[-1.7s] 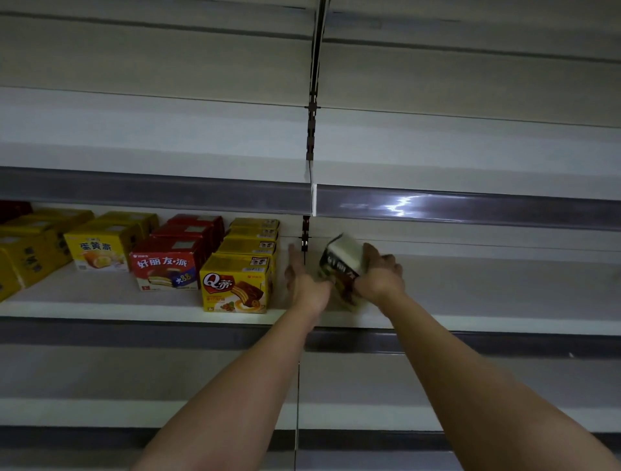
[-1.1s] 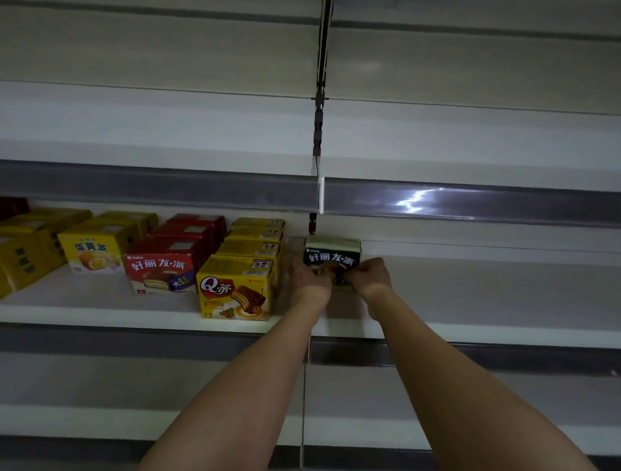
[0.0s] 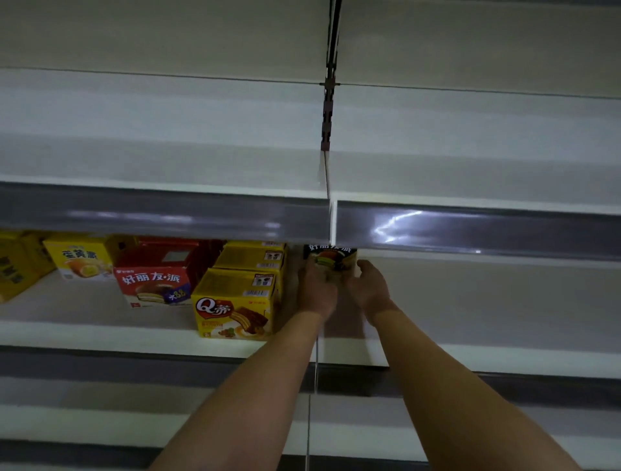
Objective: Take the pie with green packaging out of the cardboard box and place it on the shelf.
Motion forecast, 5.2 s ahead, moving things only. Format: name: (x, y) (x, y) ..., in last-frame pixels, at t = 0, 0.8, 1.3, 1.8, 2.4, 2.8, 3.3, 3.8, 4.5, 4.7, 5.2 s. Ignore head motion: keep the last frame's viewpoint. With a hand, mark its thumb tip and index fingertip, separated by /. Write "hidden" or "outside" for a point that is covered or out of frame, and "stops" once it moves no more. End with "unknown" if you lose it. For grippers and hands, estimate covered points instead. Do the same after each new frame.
small green pie box: hidden hidden hidden hidden hidden hidden hidden hidden outside outside (369, 344)
left hand: (323, 275)/(312, 253) (246, 457)/(218, 437) unknown
right hand: (345, 273)/(351, 266) (322, 415)/(303, 370) unknown

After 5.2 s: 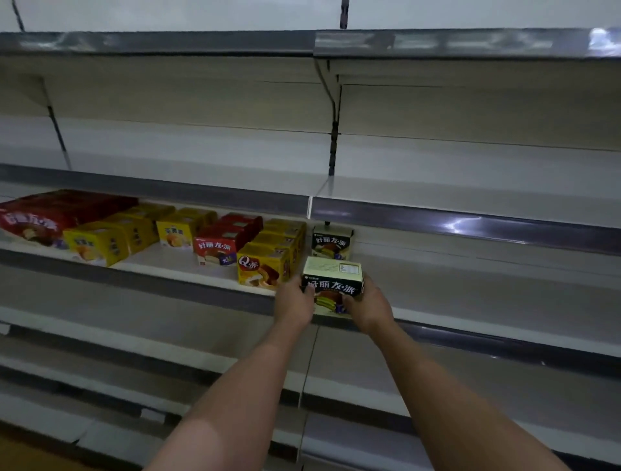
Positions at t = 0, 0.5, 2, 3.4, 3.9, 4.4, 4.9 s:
small green pie box: (332, 285) (326, 267) (327, 251) hidden hidden hidden hidden
left hand: (309, 283)/(308, 275) (309, 259)/(307, 258) (305, 269)/(306, 257) unknown
right hand: (343, 295)/(354, 271) (327, 275)/(343, 267) (332, 272)/(331, 272) outside outside outside unknown

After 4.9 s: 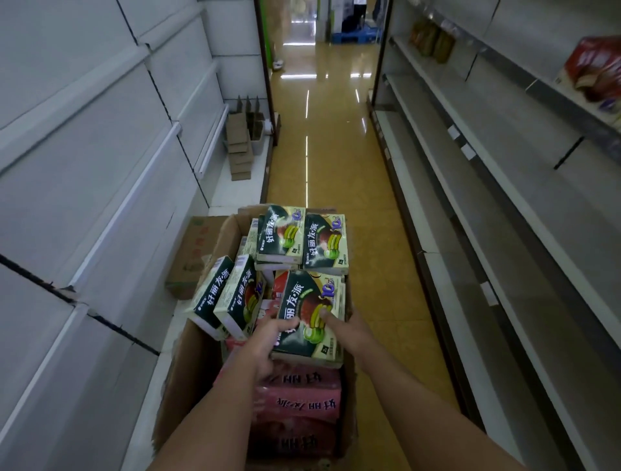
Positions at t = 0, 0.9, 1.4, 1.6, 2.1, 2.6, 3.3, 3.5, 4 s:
large green pie box: (310, 314) (414, 309) outside outside hidden hidden hidden hidden hidden
large green pie box: (307, 360) (420, 266) outside outside hidden hidden hidden hidden hidden
left hand: (302, 322)/(298, 320) (390, 282)/(396, 295) outside outside unknown
right hand: (308, 303)/(343, 306) (469, 304)/(451, 312) outside unknown

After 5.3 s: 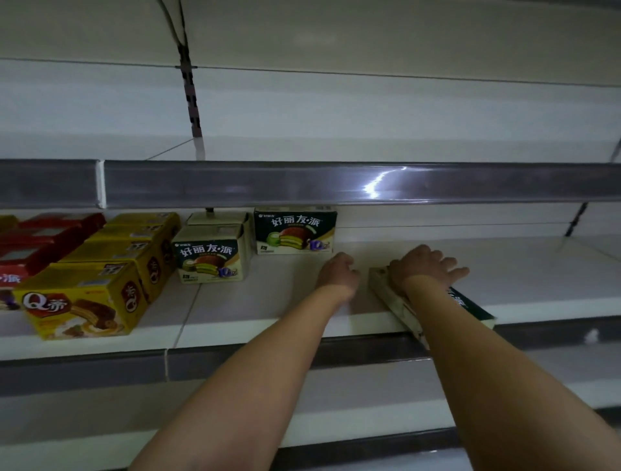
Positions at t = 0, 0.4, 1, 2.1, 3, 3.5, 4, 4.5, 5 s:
large green pie box: (432, 303) (373, 288) (302, 253) (300, 240) stops
left hand: (352, 271)/(352, 259) (336, 262)/(336, 267) (268, 270)/(250, 258) (280, 268)/(271, 255) outside unknown
right hand: (398, 263)/(430, 253) (368, 256)/(378, 234) (322, 270)/(337, 265) (334, 259)/(350, 251) outside/(226, 444) unknown

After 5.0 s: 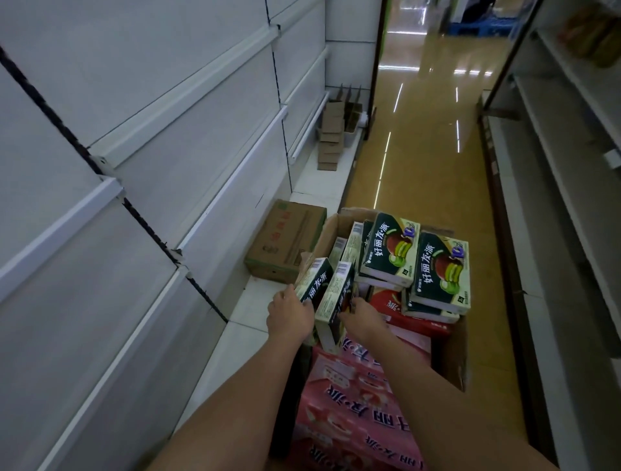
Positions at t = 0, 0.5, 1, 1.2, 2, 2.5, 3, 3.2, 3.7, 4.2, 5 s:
large green pie box: (335, 303) (336, 292) (330, 305) (355, 307) outside hidden hidden hidden hidden hidden hidden
large green pie box: (314, 285) (319, 279) (302, 338) (320, 342) (497, 457) outside hidden hidden hidden hidden hidden
left hand: (306, 297)/(290, 284) (336, 303)/(301, 287) (315, 305)/(310, 302) (333, 298)/(334, 302) (536, 404)/(548, 447) outside unknown
right hand: (342, 311)/(349, 305) (329, 320)/(331, 307) (344, 303)/(365, 316) (363, 293)/(360, 311) outside unknown

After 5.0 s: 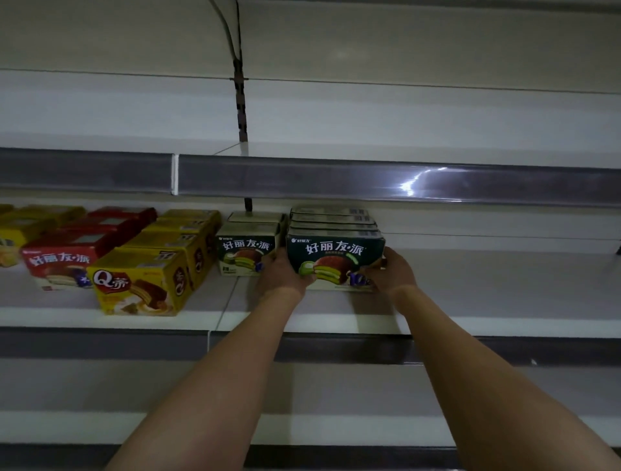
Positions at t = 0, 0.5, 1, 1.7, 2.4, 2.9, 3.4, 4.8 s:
large green pie box: (335, 259) (333, 251) (335, 247) (355, 253) hidden hidden hidden hidden
large green pie box: (333, 227) (332, 220) (340, 222) (353, 225) hidden hidden hidden hidden
left hand: (314, 273)/(286, 248) (308, 267)/(281, 253) (297, 267)/(288, 262) outside unknown
right hand: (362, 269)/(371, 254) (351, 271)/(369, 254) (362, 278)/(367, 271) (251, 441)/(254, 393) unknown

